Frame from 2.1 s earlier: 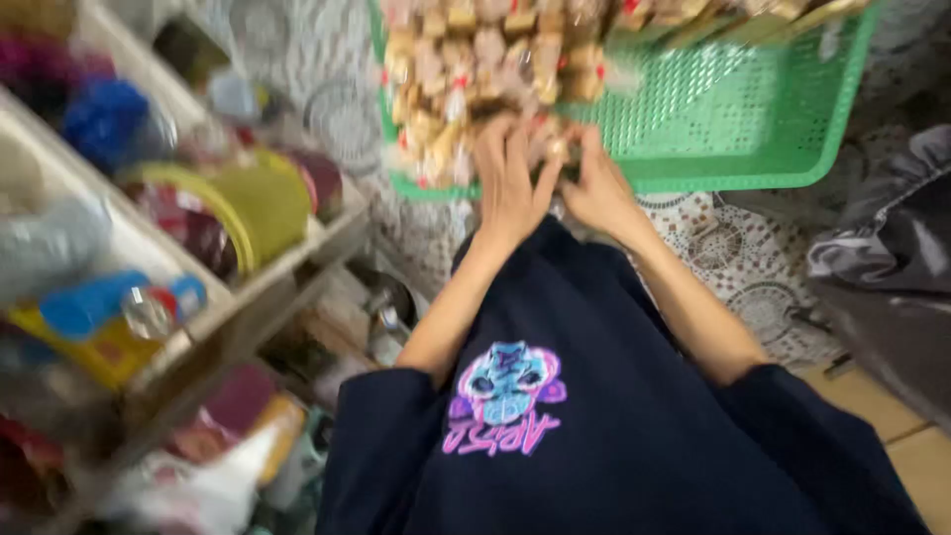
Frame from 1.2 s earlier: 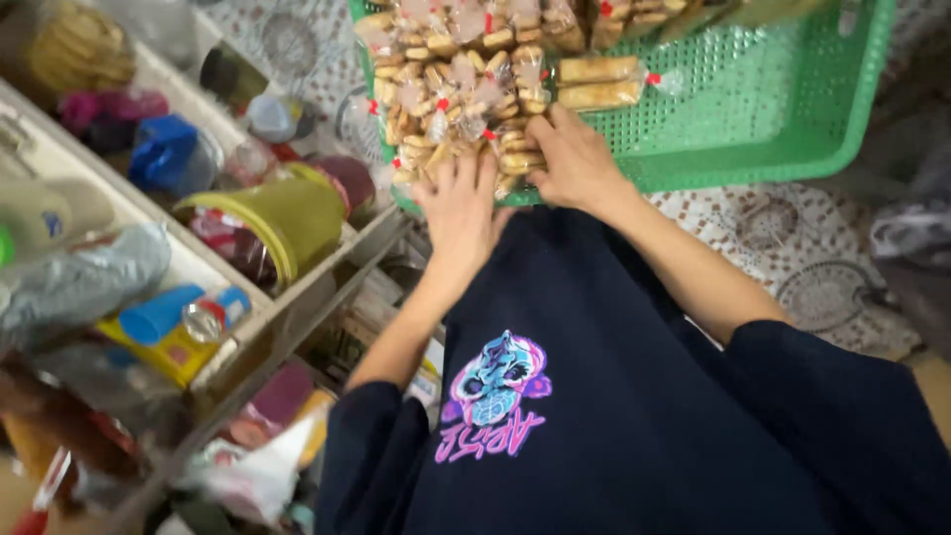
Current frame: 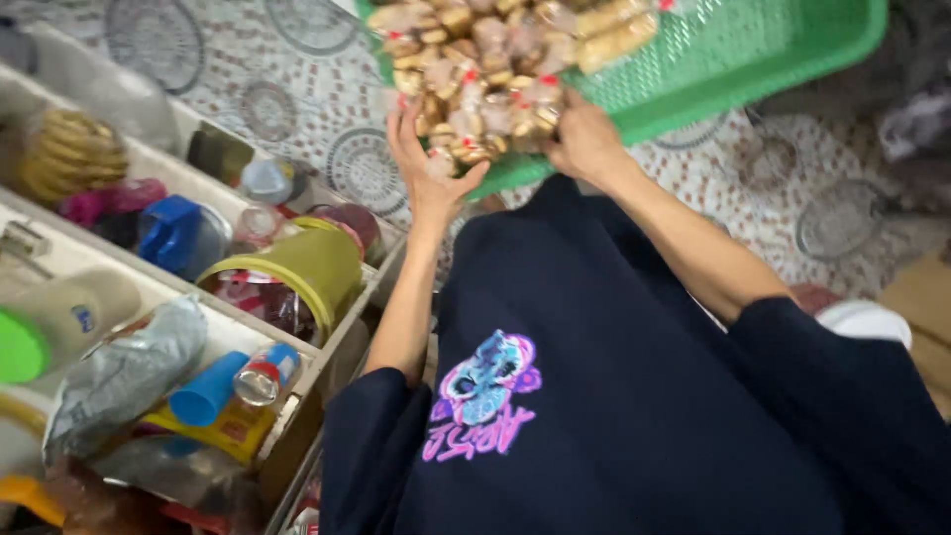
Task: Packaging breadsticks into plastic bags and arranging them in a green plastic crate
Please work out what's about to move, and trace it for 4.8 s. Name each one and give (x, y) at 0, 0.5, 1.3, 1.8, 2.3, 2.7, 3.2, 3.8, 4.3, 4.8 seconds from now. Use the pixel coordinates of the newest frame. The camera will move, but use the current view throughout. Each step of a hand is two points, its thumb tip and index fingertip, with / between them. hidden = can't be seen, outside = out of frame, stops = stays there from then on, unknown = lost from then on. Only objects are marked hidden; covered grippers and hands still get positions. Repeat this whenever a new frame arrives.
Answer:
bag of breadsticks: (615, 33) (615, 31) (577, 112) (572, 83) (573, 90) outside stops
left hand: (486, 161)/(417, 104) (595, 135)/(615, 72) (573, 161)/(610, 58) (592, 118)/(603, 81) (589, 130)/(604, 87) (527, 129)/(491, 84) (403, 105)/(380, 90) (406, 119)/(380, 110) (572, 63)/(534, 62) outside
right hand: (538, 144)/(555, 115) (630, 42)/(674, 5) (579, 125)/(567, 87) unknown

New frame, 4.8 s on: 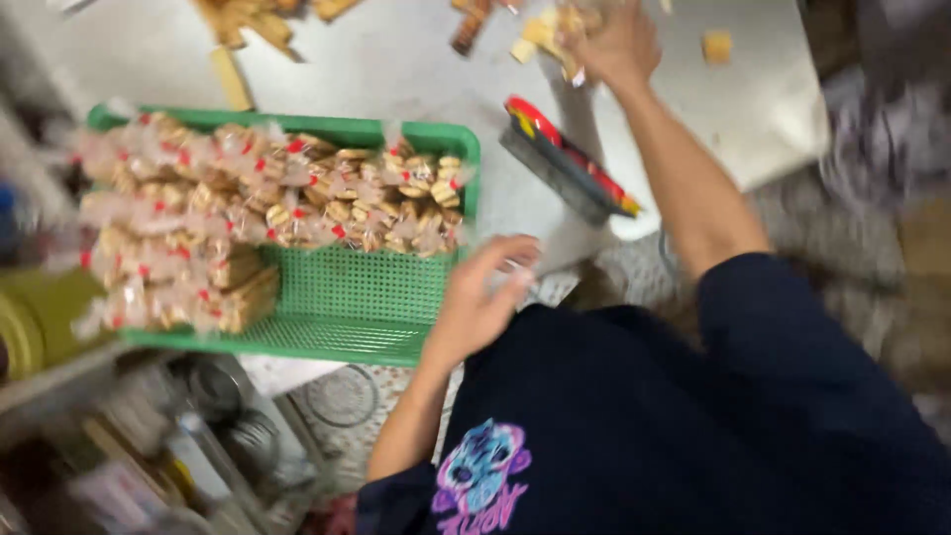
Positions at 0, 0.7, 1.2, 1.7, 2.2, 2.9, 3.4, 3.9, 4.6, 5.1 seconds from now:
black and red bag tape sealer: (572, 163) (572, 163) (572, 163) (572, 163) (567, 157) (593, 137) stops
bag of breadsticks: (572, 33) (658, 116) (598, 214) (586, 348) (576, 302) (578, 342) (578, 297) (578, 257) (528, 242) (483, 103)
left hand: (524, 271)/(529, 247) (746, 152)/(706, 94) (639, 270)/(616, 227) (600, 387)/(610, 354) (599, 279)/(610, 289) (627, 325)/(627, 337) (604, 282)/(606, 284) (666, 215)/(656, 204) (569, 198)/(562, 186) (599, 136)/(565, 102)
right hand: (562, 30)/(616, 9) (744, 191)/(741, 80) (654, 326)/(633, 275) (516, 383)/(539, 359) (572, 164)/(595, 144) (624, 311)/(604, 302) (635, 297)/(612, 285) (669, 196)/(680, 198) (653, 51)/(655, 35) (662, 15)/outside

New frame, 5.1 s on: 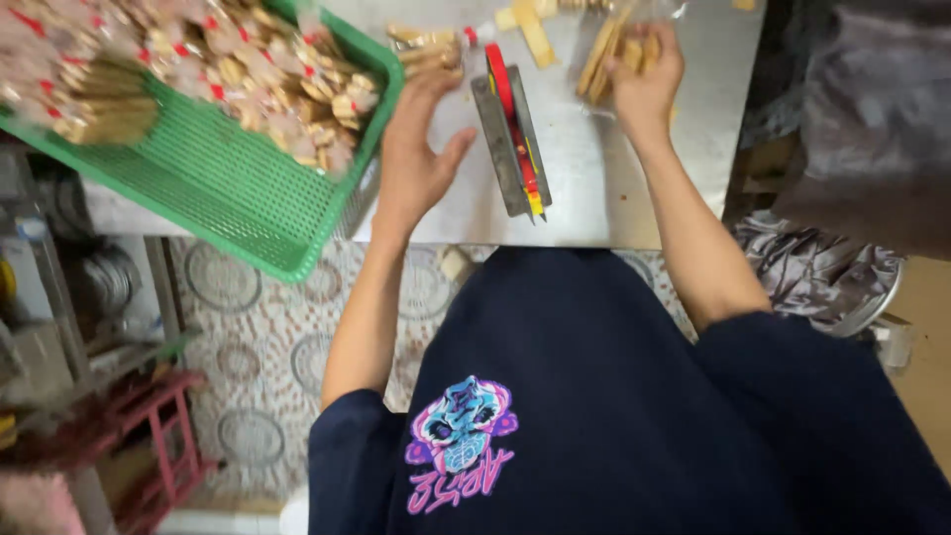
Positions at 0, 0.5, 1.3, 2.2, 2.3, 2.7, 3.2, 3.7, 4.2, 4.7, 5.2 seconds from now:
bag of breadsticks: (617, 56) (428, 244) (258, 453) (340, 305) (345, 297) (435, 354) (455, 236) (458, 233) (418, 127) hidden hidden
bag of breadsticks: outside outside outside outside outside outside outside outside outside (407, 218) (213, 429)
left hand: (476, 130)/(458, 82) (441, 262)/(435, 230) outside/(152, 470) (403, 360)/(393, 334) (407, 343)/(399, 325) (459, 349)/(464, 360) (519, 217)/(521, 215) (492, 196)/(476, 202) (419, 154)/(401, 116) (354, 195)/(359, 176) (207, 479)/(120, 374)
right hand: (613, 58)/(641, 26) (406, 262)/(427, 259) (225, 484)/(243, 484) (402, 313)/(420, 314) (430, 293)/(432, 300) (478, 359)/(446, 331) (552, 210)/(556, 228) (539, 180)/(553, 190) outside (350, 194)/(403, 196) (154, 459)/(143, 465)

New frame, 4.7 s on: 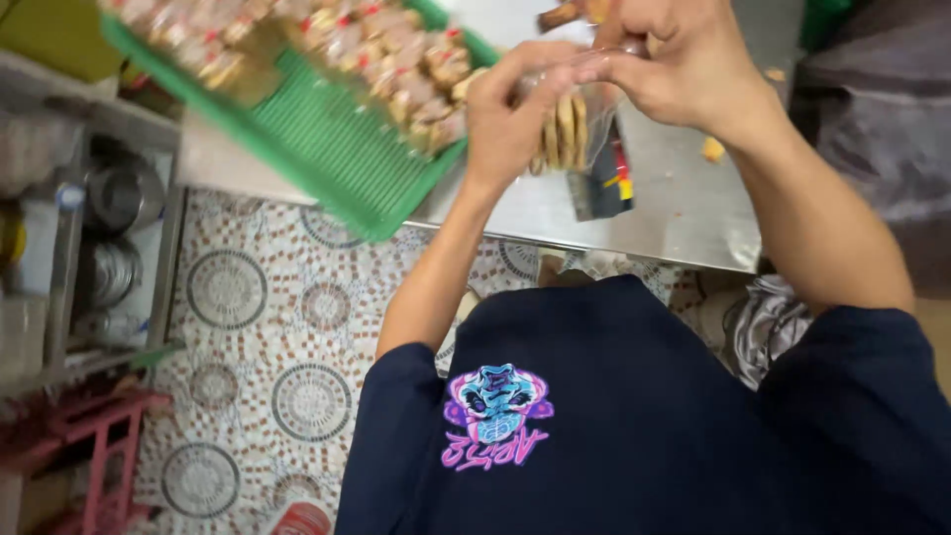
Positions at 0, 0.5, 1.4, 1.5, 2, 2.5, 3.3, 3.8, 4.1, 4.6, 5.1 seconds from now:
bag of breadsticks: (565, 131) (351, 293) (421, 347) (432, 351) (494, 300) (537, 222) (519, 185) (533, 178) stops
bag of breadsticks: (663, 29) (663, 29) (663, 29) (663, 29) (663, 29) (663, 29) (663, 29) (700, 51) (606, 69) (391, 228) (368, 370)
left hand: (568, 68)/(573, 55) (360, 320)/(311, 196) (444, 325)/(450, 319) (472, 332)/(468, 351) (523, 255)/(531, 271) (630, 226)/(619, 207) (573, 182)/(575, 133) (572, 129)/(574, 90) (617, 107)/(627, 57) (419, 254)/(408, 233) (392, 331)/(405, 312)
right hand: (565, 65)/(613, 69) (322, 282)/(301, 294) (424, 290)/(431, 272) (436, 294)/(470, 290) (575, 260)/(530, 216) (644, 216)/(643, 229) (677, 45)/(689, 38) (687, 51)/(718, 12) (589, 115)/outside (394, 298)/(361, 166) (292, 295)/(336, 282)

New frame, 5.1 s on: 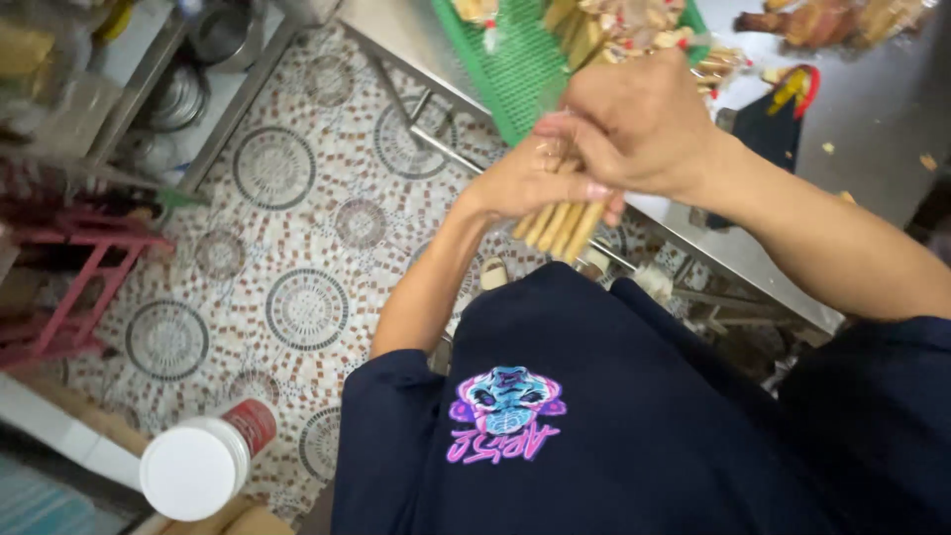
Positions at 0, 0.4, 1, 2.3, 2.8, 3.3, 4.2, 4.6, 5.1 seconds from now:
bag of breadsticks: (562, 220) (571, 235) hidden (672, 177) (693, 134) (713, 94) stops
bag of breadsticks: hidden hidden hidden hidden hidden (867, 14) (570, 96) (545, 171) (539, 162)
left hand: (614, 187)/(620, 180) (647, 205)/(643, 224) (696, 202)/(692, 201) (780, 166)/(792, 158) (700, 187)/(691, 180) (828, 26)/outside (600, 139)/outside (597, 138)/(590, 139) (644, 191)/(654, 160)
right hand: (544, 107)/(582, 117) (630, 180)/(590, 146) (710, 214)/(710, 219) (796, 184)/(796, 200) (781, 146)/(777, 147) outside (605, 70)/(605, 80) (674, 37)/outside (641, 181)/(646, 190)

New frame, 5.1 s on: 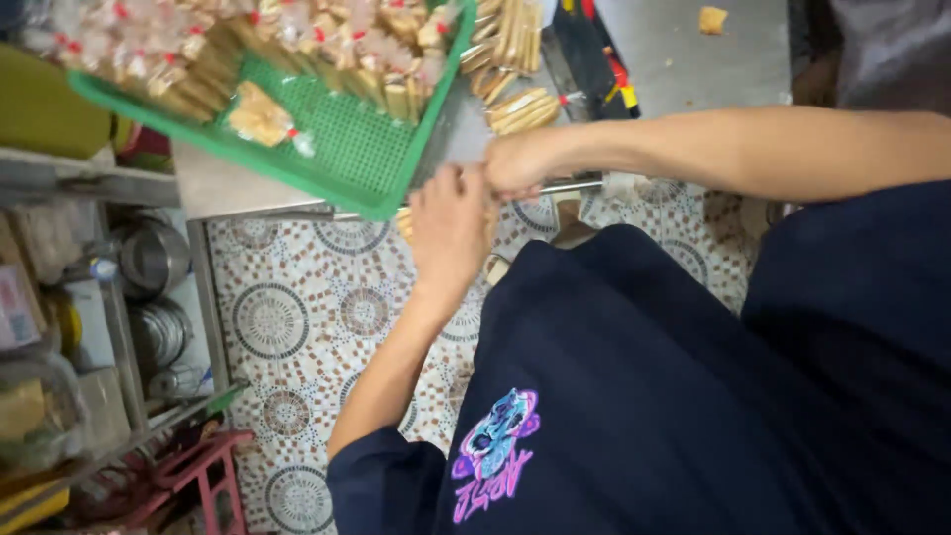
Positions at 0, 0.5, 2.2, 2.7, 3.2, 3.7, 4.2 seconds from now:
bag of breadsticks: (412, 226) (569, 207) outside outside hidden hidden hidden
bag of breadsticks: hidden hidden outside outside (519, 133) (462, 276) (473, 297)
left hand: (494, 206)/(478, 179) (622, 123)/(633, 163) outside outside (445, 308)/(446, 255) (472, 241)/(481, 225) (478, 244)/(501, 257)
right hand: (493, 191)/(502, 196) (650, 116)/(621, 111) unknown

